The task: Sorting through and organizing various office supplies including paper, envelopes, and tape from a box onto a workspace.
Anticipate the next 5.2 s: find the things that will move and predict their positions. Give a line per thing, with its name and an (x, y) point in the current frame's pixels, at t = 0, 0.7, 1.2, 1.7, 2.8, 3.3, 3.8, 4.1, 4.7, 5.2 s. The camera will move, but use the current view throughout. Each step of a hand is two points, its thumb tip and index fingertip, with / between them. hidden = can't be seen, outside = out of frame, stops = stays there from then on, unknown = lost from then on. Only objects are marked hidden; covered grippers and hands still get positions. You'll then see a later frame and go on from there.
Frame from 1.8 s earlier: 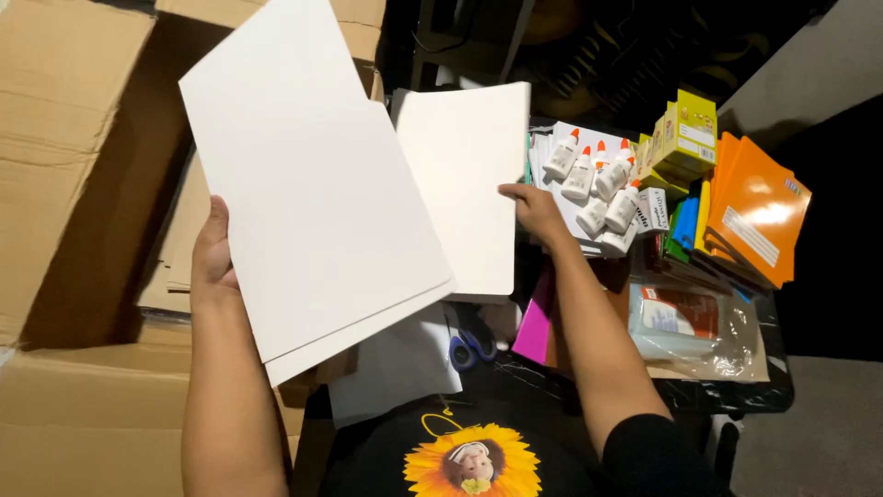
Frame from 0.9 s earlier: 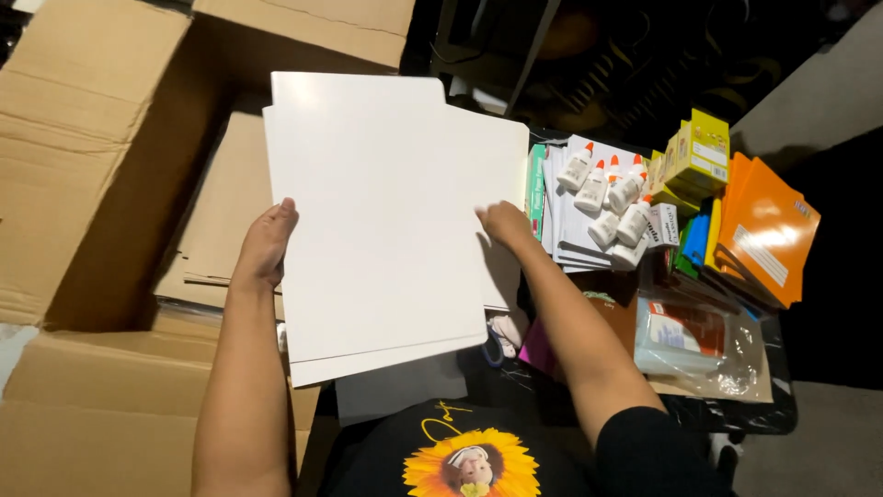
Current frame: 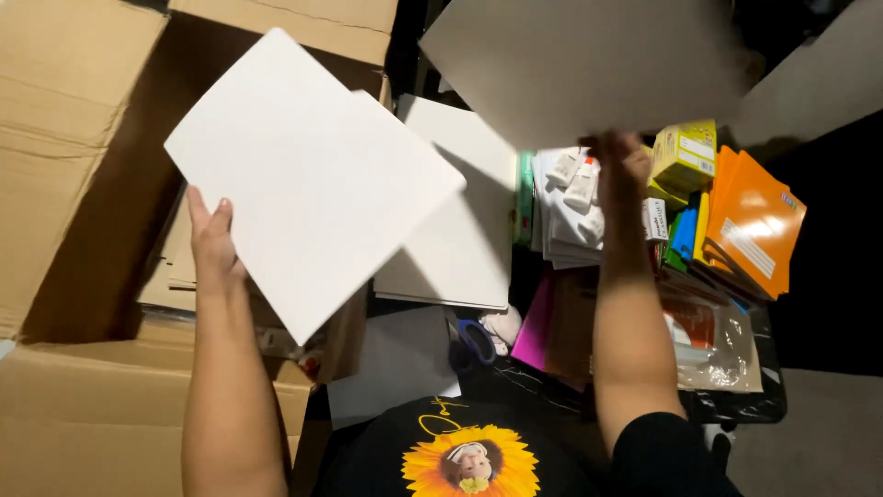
white folder: (579, 66) (480, 178) (479, 176) (446, 196) hidden hidden hidden hidden hidden hidden
white folder: (312, 182) (271, 178) (273, 180) (267, 157) (462, 186) (448, 180) (440, 189) stops
left hand: (229, 202)/(200, 176) (186, 203)/(181, 175) (176, 203)/(179, 176) (186, 199)/(194, 175) (365, 203)/(363, 187) (399, 247)/(386, 218) (404, 245)/(386, 217) (407, 245)/(389, 217) (332, 203)/(311, 177) (339, 227)/(333, 202)
right hand: (603, 136)/(601, 137) (550, 195)/(538, 193) (535, 202)/(527, 198) (475, 235)/(473, 218) (508, 209)/(506, 202) (460, 210)/(500, 190) (452, 219)/(469, 195) (449, 223)/(467, 198) (441, 243)/(451, 216) (430, 184)/(430, 171)

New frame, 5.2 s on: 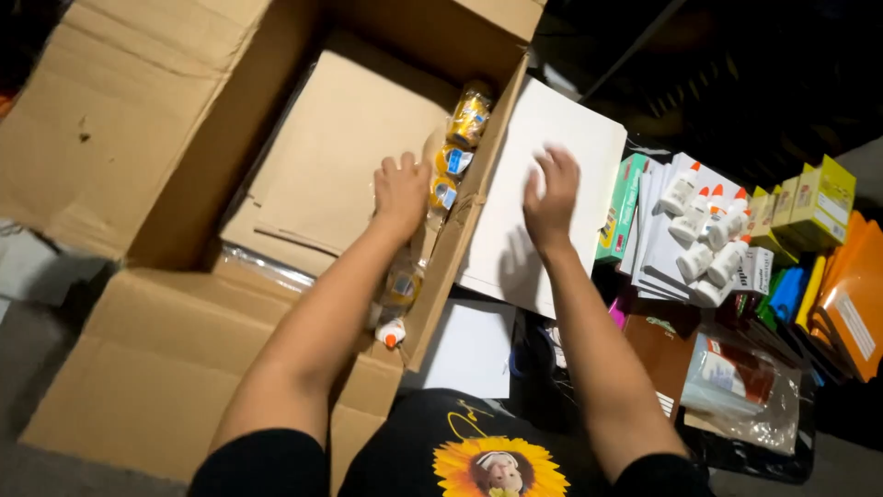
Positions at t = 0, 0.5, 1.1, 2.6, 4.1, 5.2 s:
bunch of wrapped tape rolls: (458, 145) (449, 162) (438, 183) (374, 89) (381, 81) (512, 158)
left hand: (422, 195)/(421, 168) (450, 223)/(443, 195) (458, 220)/(413, 181) (377, 91)/(345, 73) (367, 83)/(372, 78) (457, 151)/(490, 147)
right hand: (534, 173)/(538, 160) (455, 159)/(455, 98) (424, 144)/(450, 132) (421, 219)/(418, 186) (429, 219)/(413, 192) (534, 157)/(557, 146)

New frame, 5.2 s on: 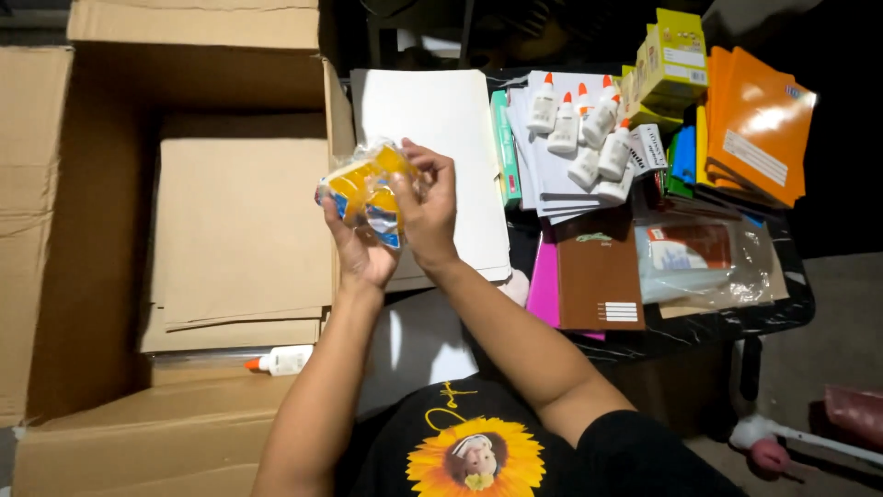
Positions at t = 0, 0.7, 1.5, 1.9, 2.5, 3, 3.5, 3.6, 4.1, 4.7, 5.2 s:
bunch of wrapped tape rolls: (367, 191) (373, 191) (372, 195) (374, 191) (377, 191) (380, 193) (380, 194) (381, 194) (384, 194) (379, 187) (386, 189)
wrapped yellow tape roll: hidden (466, 181) (448, 192) (448, 192) (448, 192) (448, 192) (448, 192) (448, 192) (448, 192) hidden hidden
wrapped yellow tape roll: hidden hidden (403, 207) (433, 179) (472, 147) (470, 155) (464, 165) (465, 166) (466, 163) stops
wrapped yellow tape roll: hidden hidden hidden (403, 217) (401, 222) (403, 223) (403, 224) (404, 223) (408, 223) (422, 218) (481, 195)
left hand: (326, 199)/(368, 174) (325, 200)/(375, 175) (346, 201)/(382, 180) (355, 200)/(381, 183) (356, 196)/(384, 180) (358, 197)/(387, 185) (356, 200)/(384, 186) (356, 200)/(385, 186) (357, 199)/(389, 187) (365, 200)/(391, 183) (364, 201)/(389, 189)
right hand: (393, 176)/(410, 156) (482, 157)/(472, 164) (410, 233)/(405, 178) (455, 177)/(445, 150) (472, 151)/(473, 130) (466, 164)/(479, 140) (474, 175)/(468, 152) (476, 171)/(466, 149) (461, 234)/(452, 165) (432, 185)/(423, 170) (481, 188)/(485, 177)

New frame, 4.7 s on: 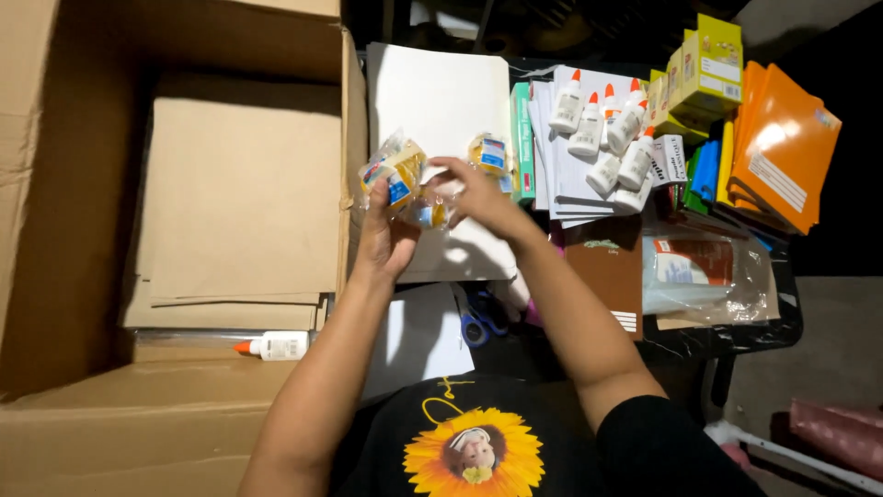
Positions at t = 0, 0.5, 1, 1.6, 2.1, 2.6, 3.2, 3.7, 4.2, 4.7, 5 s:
bunch of wrapped tape rolls: (392, 173) (398, 175) (401, 176) (421, 172) (417, 179) (398, 191) (401, 194) (400, 193) (402, 194) (406, 192) (426, 203)
wrapped yellow tape roll: (433, 208) (494, 190) (482, 191) hidden hidden (478, 193) (478, 193) (478, 193) (480, 188) (483, 182) hidden
wrapped yellow tape roll: hidden hidden hidden hidden (420, 175) (478, 130) (485, 144) (481, 151) (502, 143) stops
left hand: (378, 186)/(403, 169) (376, 187)/(400, 174) (381, 188)/(402, 174) (382, 188)/(384, 155) (414, 194)/(393, 154) (375, 178)/(389, 164) (382, 180)/(402, 168) (382, 182)/(402, 171) (383, 182)/(403, 170) (391, 181)/(405, 169) (406, 193)/(437, 185)
right hand: (446, 175)/(437, 157) (494, 181)/(498, 170) (490, 179)/(496, 163) (429, 203)/(442, 153) (413, 189)/(428, 156) (477, 125)/(480, 106) (478, 140)/(485, 115) (479, 157)/(478, 149) (467, 204)/(462, 185) (475, 195)/(481, 175) (454, 168)/(438, 152)

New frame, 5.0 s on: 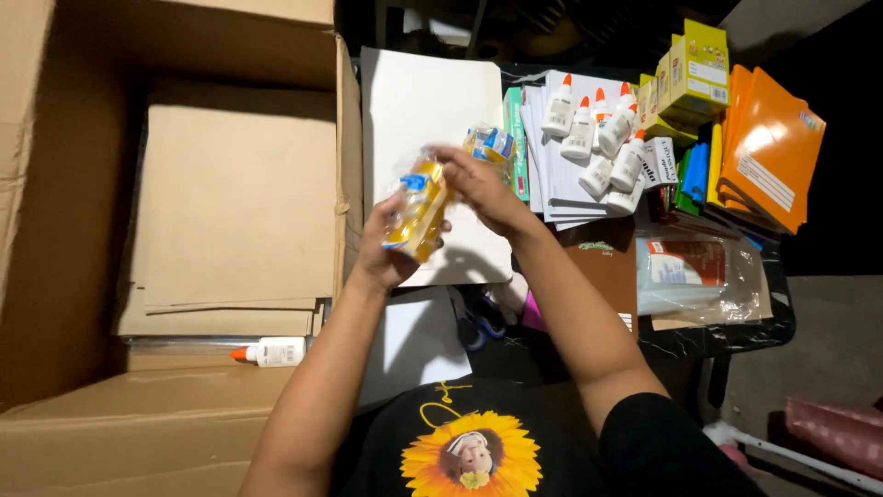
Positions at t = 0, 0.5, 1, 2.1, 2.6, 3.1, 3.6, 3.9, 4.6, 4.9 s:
bunch of wrapped tape rolls: (418, 204) (429, 182) (438, 188) (434, 184) (439, 178) (447, 174) (447, 173) (440, 184) (428, 187) (448, 130)
left hand: (398, 195)/(429, 185) (418, 198)/(404, 166) (422, 200)/(417, 179) (405, 187)/(412, 174) (407, 193)/(406, 171) (400, 191)/(397, 163) (425, 207)/(423, 185) (427, 203)/(419, 191) (428, 209)/(422, 202) (420, 202)/(414, 197)
right hand: (446, 168)/(430, 153) (458, 164)/(455, 147) (463, 161)/(452, 149) (433, 195)/(461, 131) (425, 199)/(448, 124) (456, 181)/(442, 125) (439, 204)/(441, 138) (433, 213)/(433, 152) (436, 215)/(434, 152) (453, 136)/(466, 93)

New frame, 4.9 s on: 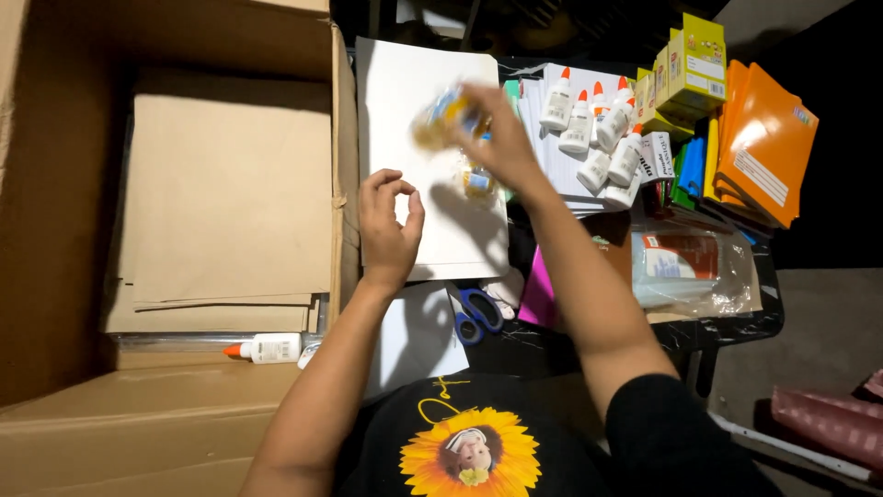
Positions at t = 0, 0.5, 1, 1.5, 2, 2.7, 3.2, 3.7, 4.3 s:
bunch of wrapped tape rolls: (447, 119) (487, 99) (492, 104) stops
wrapped yellow tape roll: (477, 179) (477, 179) (477, 179) (477, 179) (477, 179) (457, 192) (443, 193) stops
wrapped yellow tape roll: (490, 136) (490, 136) (490, 136) (485, 148) (451, 146) (430, 144) (425, 143) (450, 155) (451, 165)
left hand: (415, 197)/(409, 191) (410, 195)/(408, 189) (412, 198)/(410, 191) (410, 209)/(404, 196) (425, 182)/(399, 171) (429, 159)/(400, 164) (404, 140)/(403, 138) (454, 151)/(451, 145) (438, 151)/(436, 150)
right hand: (448, 131)/(461, 88) (484, 96)/(505, 75) (504, 105)/(533, 94) (474, 162)/(488, 128) (449, 161)/(459, 126) (439, 223)/(449, 188) (436, 215)/(447, 186) (457, 175)/(455, 143) (469, 165)/(470, 145)

